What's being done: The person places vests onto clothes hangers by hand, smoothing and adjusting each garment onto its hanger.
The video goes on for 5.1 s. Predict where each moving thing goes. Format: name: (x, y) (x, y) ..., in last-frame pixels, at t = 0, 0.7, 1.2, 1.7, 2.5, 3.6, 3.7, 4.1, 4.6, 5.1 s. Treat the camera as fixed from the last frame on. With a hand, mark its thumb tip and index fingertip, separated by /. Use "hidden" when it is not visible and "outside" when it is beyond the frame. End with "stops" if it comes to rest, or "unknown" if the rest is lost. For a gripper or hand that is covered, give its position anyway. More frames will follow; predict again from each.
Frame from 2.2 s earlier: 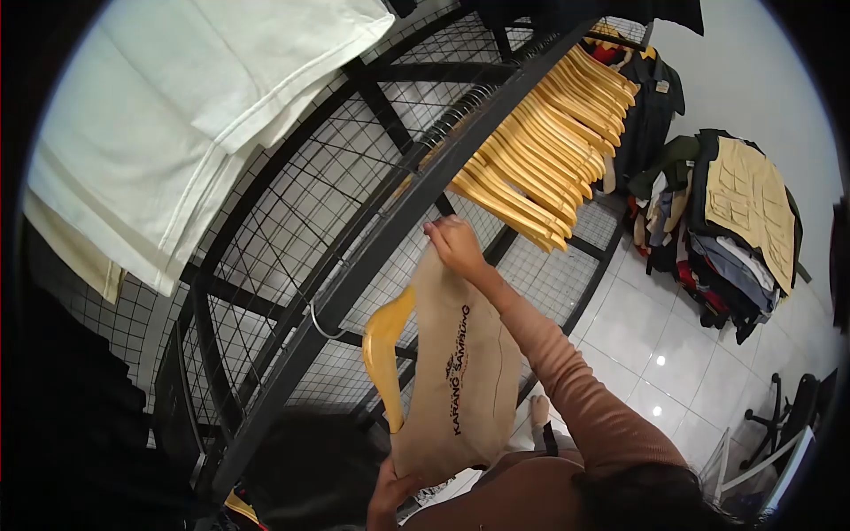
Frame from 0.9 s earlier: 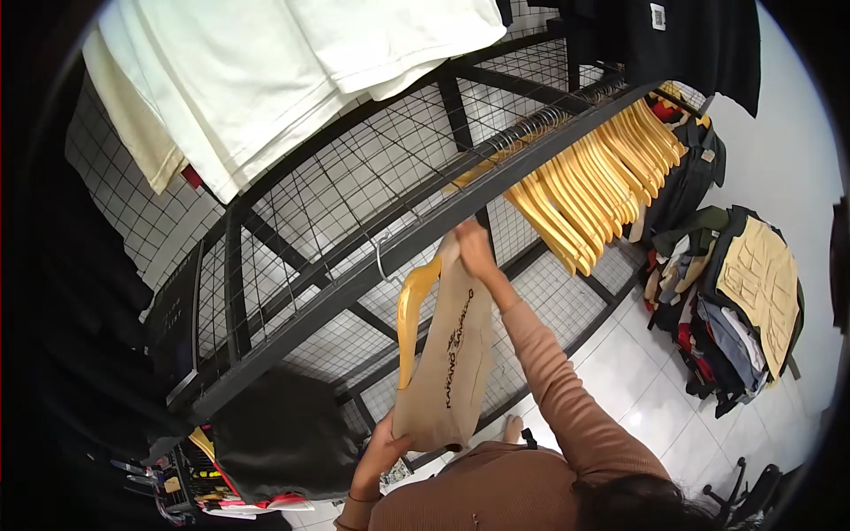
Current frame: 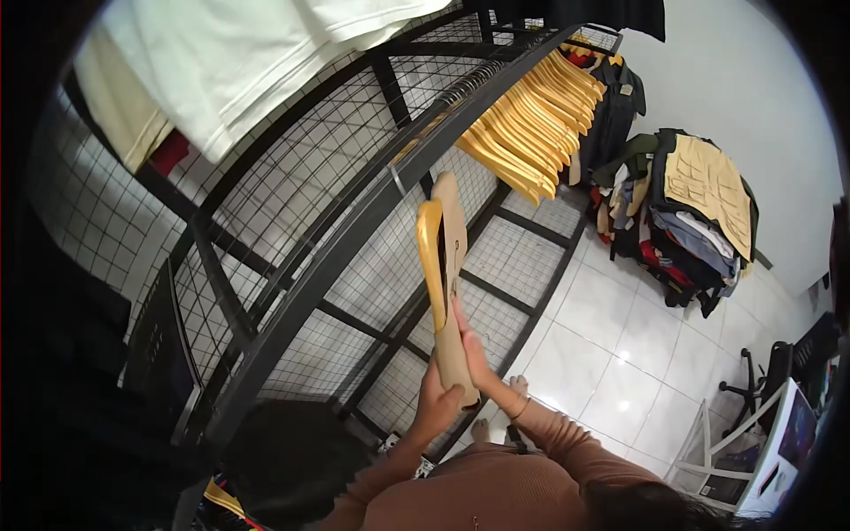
brown vest with black lettering: (452, 292) (473, 303) (441, 289) (464, 290) (448, 308) (444, 315) (449, 304) (452, 299) (464, 320) (508, 321)
wooden hanger: (428, 228) (430, 223) (442, 209) (433, 220) (432, 223) (411, 253) (410, 251) (427, 221) (472, 216) (497, 249)
left hand: (459, 387)/(448, 342) (501, 390)/(488, 336) (373, 292)/(362, 266) (422, 356)/(415, 317) (429, 371)/(424, 325) (405, 369)/(396, 349) (408, 358)/(399, 338) (410, 326)/(399, 312) (438, 325)/(427, 312) (455, 351)/(446, 341)
right hand: (462, 330)/(455, 302) (509, 330)/(513, 312) (519, 215)/(511, 202) (433, 336)/(442, 286) (446, 390)/(456, 375) (471, 177)/(459, 170) (469, 176)/(465, 173) (450, 209)/(436, 196) (478, 173)/(445, 140) (496, 192)/(440, 190)

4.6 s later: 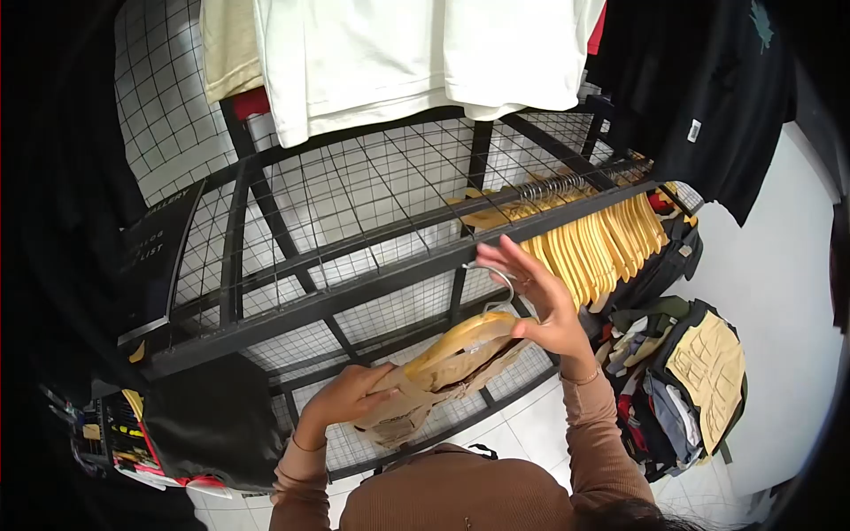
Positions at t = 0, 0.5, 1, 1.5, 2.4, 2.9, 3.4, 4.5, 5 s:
brown vest with black lettering: (425, 392) (463, 411) (370, 431) (267, 420) (225, 408) (217, 390) stops
wooden hanger: (478, 328) (481, 370) (324, 417) (169, 394) (137, 383) (140, 391) hidden hidden hidden
left hand: (398, 392)/(396, 375) (400, 421)/(397, 407) (275, 407)/(274, 381) (193, 492)/(174, 472) (196, 512)/(180, 497) (237, 487)/(229, 467) (367, 477)/(371, 462) (643, 384)/(646, 375) (677, 363)/(672, 352)
right hand: (503, 306)/(493, 255) (505, 340)/(460, 306) (331, 446)/(324, 436) (166, 397)/(169, 389) (134, 388)/(137, 377) (196, 416)/(198, 390) outside (608, 516)/(603, 520) (722, 437)/(723, 437)

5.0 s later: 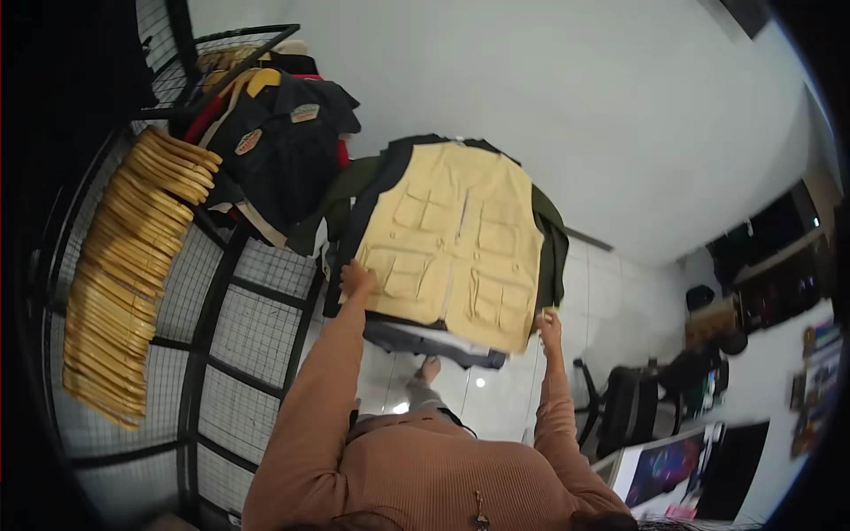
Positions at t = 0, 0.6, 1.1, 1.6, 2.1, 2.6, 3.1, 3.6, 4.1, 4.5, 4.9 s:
cream multi-pocket vest: (454, 243) (455, 239) (461, 237) (462, 251) (447, 279) (456, 262) (453, 252) (454, 256) (451, 256) (383, 394) (343, 509)
left hand: (369, 273)/(354, 262) (363, 270)/(350, 271) (362, 271)/(349, 280) (357, 274)/(347, 281) (337, 312)/(327, 301) (396, 230)/(382, 222) (394, 221)/(382, 219) (389, 229)/(378, 228) (365, 235)/(378, 239) (293, 411)/(333, 407) outside/(326, 530)
right hand: (537, 313)/(544, 306) (522, 301)/(528, 304) (512, 328)/(518, 334) (536, 338)/(536, 346) (510, 371)/(516, 372) (529, 257)/(535, 252) (514, 240)/(520, 241) (508, 232)/(507, 229) (587, 276)/(572, 255) (576, 342)/(555, 301) (448, 410)/(424, 380)

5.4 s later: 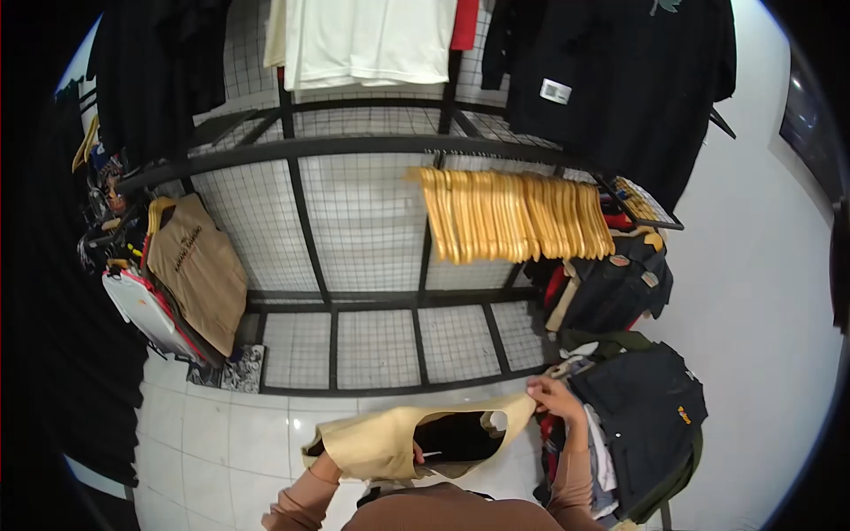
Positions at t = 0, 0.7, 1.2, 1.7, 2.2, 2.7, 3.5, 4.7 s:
cream multi-pocket vest: (412, 438) (277, 292) (283, 294) (299, 320) (298, 362) (295, 408) (399, 406) (284, 222)
wooden hanger: hidden (436, 191) (431, 186) (498, 300) (401, 407) (399, 522) (341, 368) (321, 207)
left hand: (408, 458)/(427, 450) (274, 294)/(287, 285) (277, 309)/(289, 303) (300, 314)/(310, 296) (282, 354)/(296, 328) (258, 358)/(292, 344) (278, 389)/(284, 385) (255, 244)/(258, 237)
right hand: (530, 392)/(529, 386) (432, 216)/(437, 210) (425, 206)/(432, 201) (482, 335)/(496, 348) (420, 470)/(416, 462) (410, 479)/(418, 462) (491, 442)/(497, 424) (319, 165)/(327, 164)

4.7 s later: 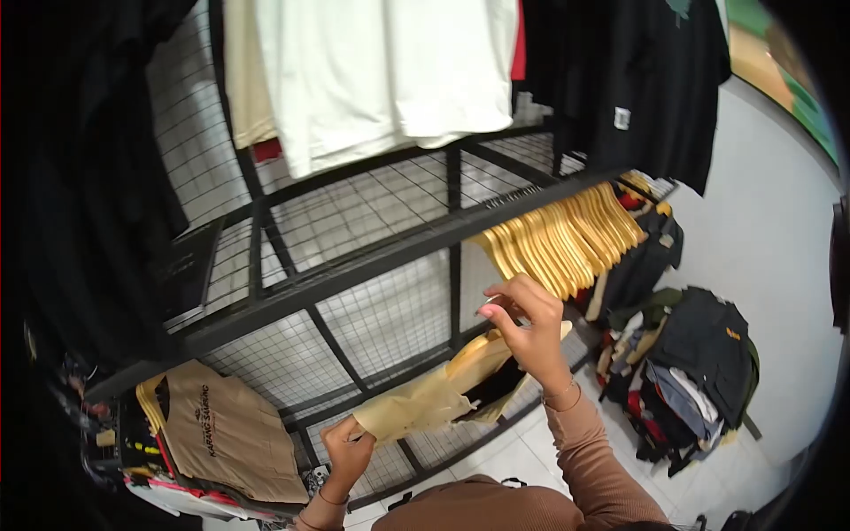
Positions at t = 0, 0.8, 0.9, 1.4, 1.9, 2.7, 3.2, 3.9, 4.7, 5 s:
cream multi-pocket vest: (438, 396) (416, 352) (409, 348) (407, 335) (410, 361) (423, 363) (439, 374) (432, 361) (424, 340) (422, 339)
wooden hanger: (475, 350) (420, 293) (416, 297) (414, 285) (421, 284) stops
left hand: (370, 427)/(368, 416) (350, 373)/(348, 363) (349, 371)/(347, 359) (319, 363)/(328, 357) (324, 363)/(319, 365) (429, 393)/(430, 393) (426, 395)/(430, 394) (443, 393)/(436, 391) (349, 371)/(339, 360) (346, 382)/(344, 364)
right hand: (486, 305)/(494, 300) (418, 266)/(431, 264) (416, 272)/(429, 268) (415, 281)/(424, 270) (441, 276)/(448, 263) (431, 379)/(435, 381) (424, 379)/(426, 382) (457, 362)/(455, 371) (439, 361)/(429, 346) (362, 407)/(346, 376)

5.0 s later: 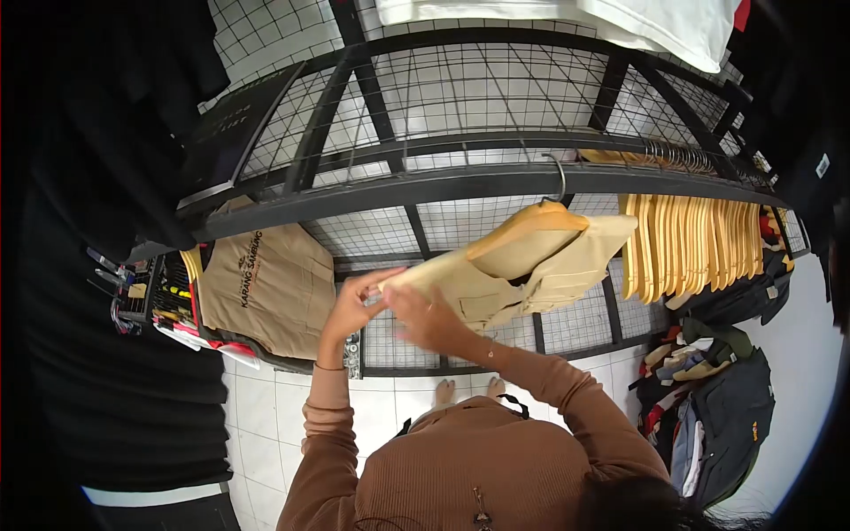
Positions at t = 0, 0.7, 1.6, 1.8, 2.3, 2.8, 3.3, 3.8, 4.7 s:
cream multi-pocket vest: (505, 276) (483, 288) (494, 288) (485, 281) (488, 284) (498, 282) (528, 277) (556, 295) (497, 297)
wooden hanger: (539, 218) (529, 220) (523, 227) (521, 225) (518, 222) (510, 219) (498, 214) (532, 224) (600, 240)
left hand: (395, 295)/(401, 273) (375, 292)/(393, 275) (407, 307)/(424, 284) (399, 308)/(417, 282) (399, 291)/(415, 269) (394, 274)/(405, 256) (396, 247)/(399, 229) (502, 279)/(464, 244) (514, 349)/(488, 272)
right hand: (404, 325)/(398, 287) (386, 313)/(398, 279) (420, 297)/(466, 290) (428, 304)/(458, 307) (466, 318)/(495, 309) (607, 241)/(611, 234) (624, 245)/(621, 247) (599, 320)/(591, 314) (489, 331)/(496, 315)

